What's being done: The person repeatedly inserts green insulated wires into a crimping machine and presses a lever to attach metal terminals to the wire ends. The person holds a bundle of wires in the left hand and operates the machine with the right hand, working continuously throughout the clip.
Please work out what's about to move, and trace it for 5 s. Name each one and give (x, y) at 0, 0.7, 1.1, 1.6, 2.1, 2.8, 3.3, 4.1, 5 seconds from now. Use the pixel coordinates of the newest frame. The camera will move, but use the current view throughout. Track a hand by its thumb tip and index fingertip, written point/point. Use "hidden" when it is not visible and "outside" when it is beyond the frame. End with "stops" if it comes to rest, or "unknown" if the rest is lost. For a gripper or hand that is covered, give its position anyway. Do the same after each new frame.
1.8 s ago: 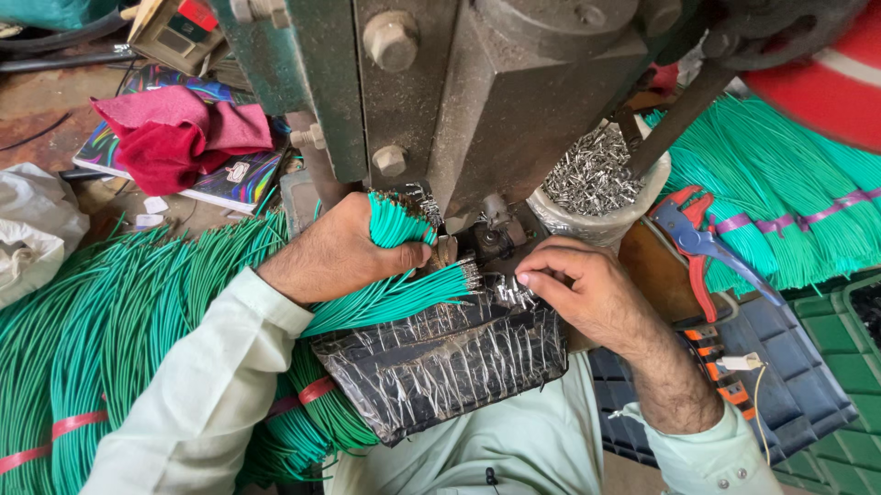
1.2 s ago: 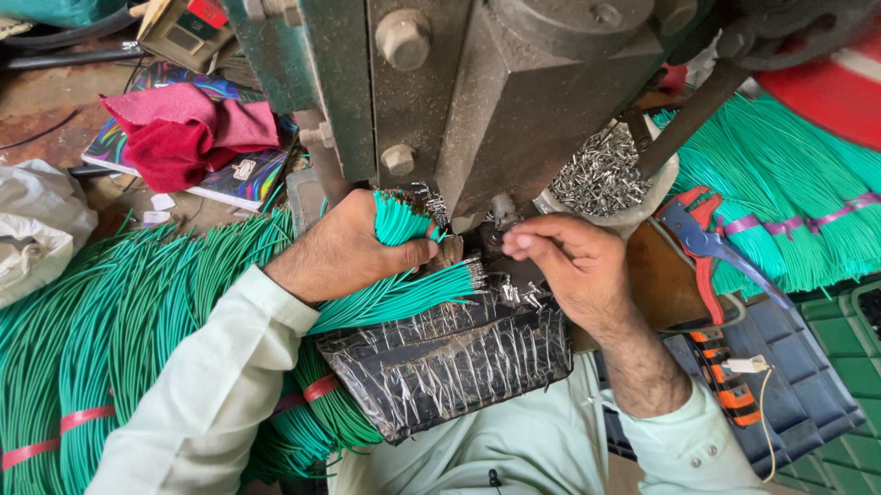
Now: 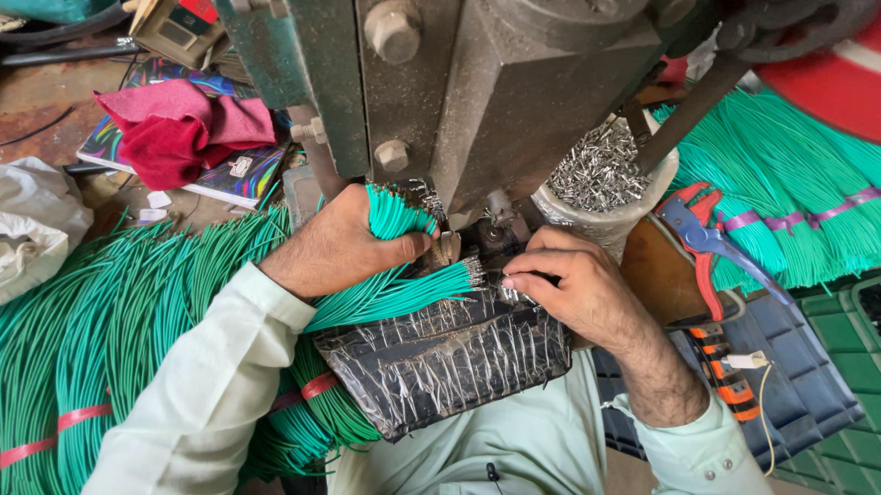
left hand: (425, 247)/(429, 234) (424, 246)/(424, 237) (425, 243)/(418, 237) (428, 248)/(432, 235) (425, 247)/(427, 239) (427, 248)/(429, 241) (429, 254)/(430, 240) (426, 246)/(414, 246) (431, 258)/(432, 243)
right hand: (514, 283)/(512, 271) (475, 233)/(472, 228) (468, 237)/(467, 232) (517, 288)/(515, 278) (493, 237)/(484, 224) (482, 260)/(473, 249) (511, 259)/(510, 250) (474, 234)/(470, 235) (509, 238)/(505, 235)

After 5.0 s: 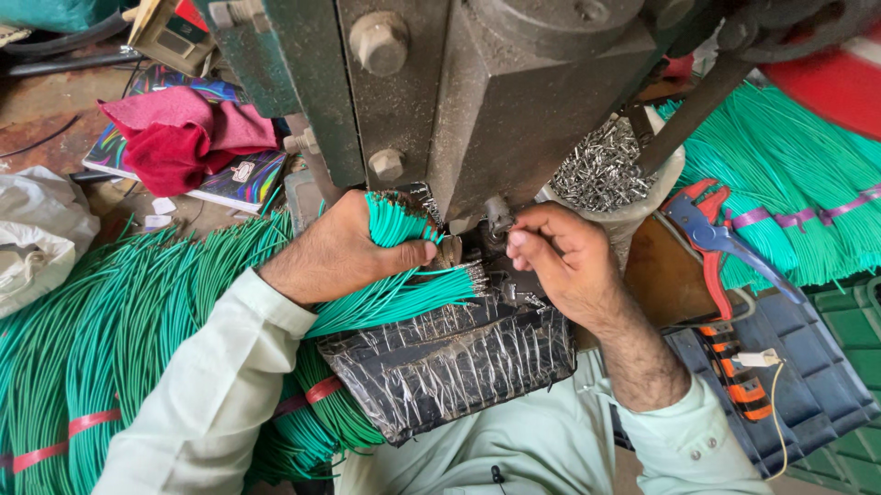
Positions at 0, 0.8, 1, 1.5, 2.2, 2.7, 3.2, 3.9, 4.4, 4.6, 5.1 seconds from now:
left hand: (434, 256)/(435, 241) (425, 247)/(414, 244) (433, 252)/(433, 243) (429, 254)/(433, 237) (428, 244)/(430, 230) (428, 257)/(436, 241) (429, 246)/(435, 233) (433, 250)/(432, 237) stops
right hand: (514, 236)/(509, 233) (476, 244)/(472, 233) (514, 261)/(505, 251) (508, 238)/(502, 234) (472, 237)/(474, 237) (538, 268)/(534, 259) (474, 239)/(480, 239) (499, 269)/(492, 263) (526, 260)/(519, 257) (498, 240)/(490, 224) (471, 236)/(481, 239)

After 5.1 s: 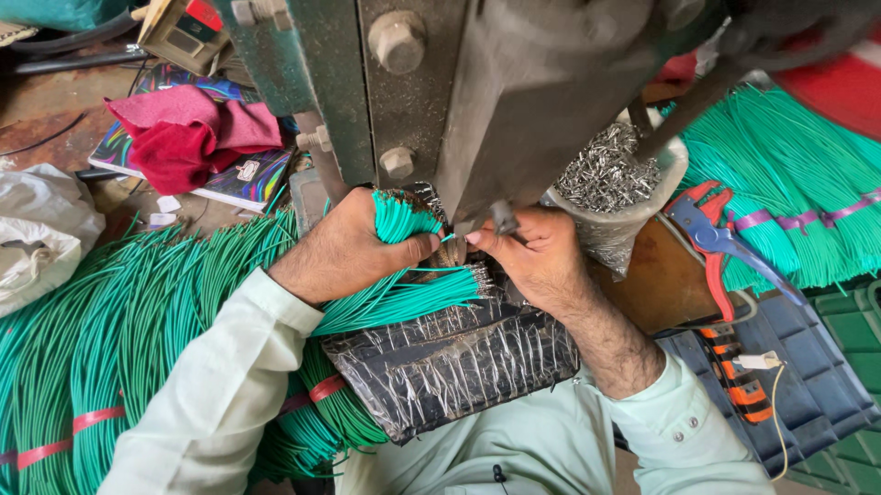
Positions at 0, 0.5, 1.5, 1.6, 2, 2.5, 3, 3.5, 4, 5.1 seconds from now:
handful of small metal terminals: hidden hidden hidden hidden hidden hidden hidden (617, 179) (521, 299) (508, 297)
right hand: (474, 236)/(484, 240) (530, 312)/(528, 297) (475, 238)/(478, 234) (480, 247)/(473, 235) (533, 292)/(530, 287) (476, 238)/(477, 236) (479, 252)/(472, 240) (604, 191)/(598, 177) (533, 298)/(520, 290) (476, 239)/(483, 241)

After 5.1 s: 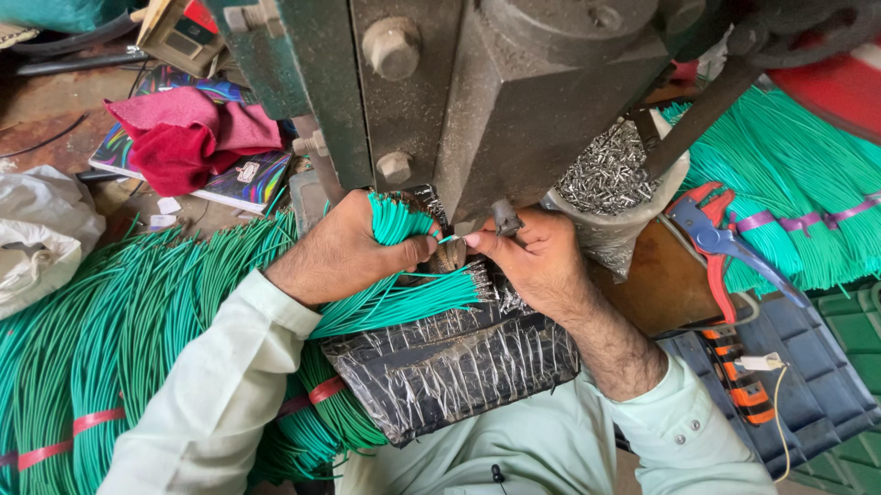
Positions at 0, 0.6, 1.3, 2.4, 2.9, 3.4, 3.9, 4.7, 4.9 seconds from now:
left hand: (431, 251)/(436, 245) (439, 270)/(442, 255) (433, 255)/(437, 246) (435, 258)/(428, 253) (431, 252)/(437, 242) (431, 250)/(427, 249) (435, 254)/(435, 251) (430, 251)/(434, 242) (433, 258)/(434, 247)
right hand: (475, 241)/(482, 243) (512, 293)/(509, 275) (490, 242)/(485, 237) (501, 281)/(503, 274) (477, 243)/(481, 246) (492, 269)/(486, 256) (513, 260)/(512, 254) (479, 250)/(479, 244) (503, 270)/(503, 260)

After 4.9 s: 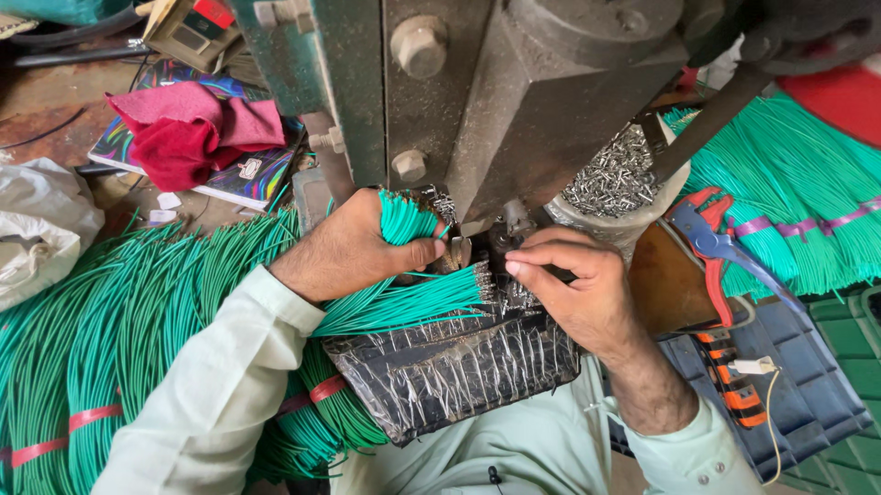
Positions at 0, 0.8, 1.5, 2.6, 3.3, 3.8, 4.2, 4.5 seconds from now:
right hand: (509, 268)/(509, 258) (490, 239)/(489, 238) (530, 272)/(526, 259) (485, 240)/(483, 241) (513, 257)/(509, 249) (478, 241)/(483, 243) (490, 257)/(485, 249) (527, 288)/(526, 275)

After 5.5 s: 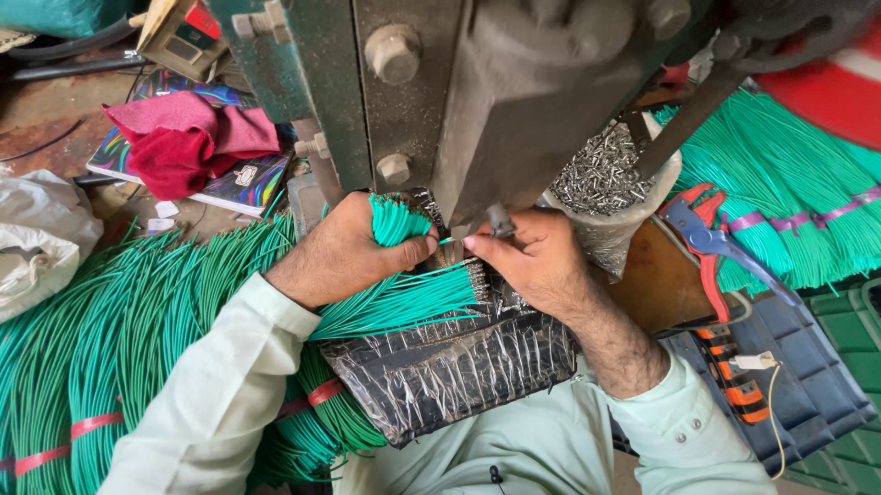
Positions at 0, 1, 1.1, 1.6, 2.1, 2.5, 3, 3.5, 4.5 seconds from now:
left hand: (430, 249)/(435, 242) (432, 249)/(436, 243) (433, 250)/(439, 242) (441, 266)/(436, 245) (436, 254)/(433, 247) (434, 250)/(438, 244) (439, 271)/(433, 253) (434, 257)/(434, 247) (438, 255)/(442, 245)
right hand: (475, 246)/(477, 243) (485, 239)/(483, 237) (477, 242)/(484, 243) (503, 273)/(495, 263) (511, 245)/(503, 241) (478, 244)/(484, 243) (512, 276)/(503, 269) (519, 252)/(508, 241) (531, 285)/(525, 277)

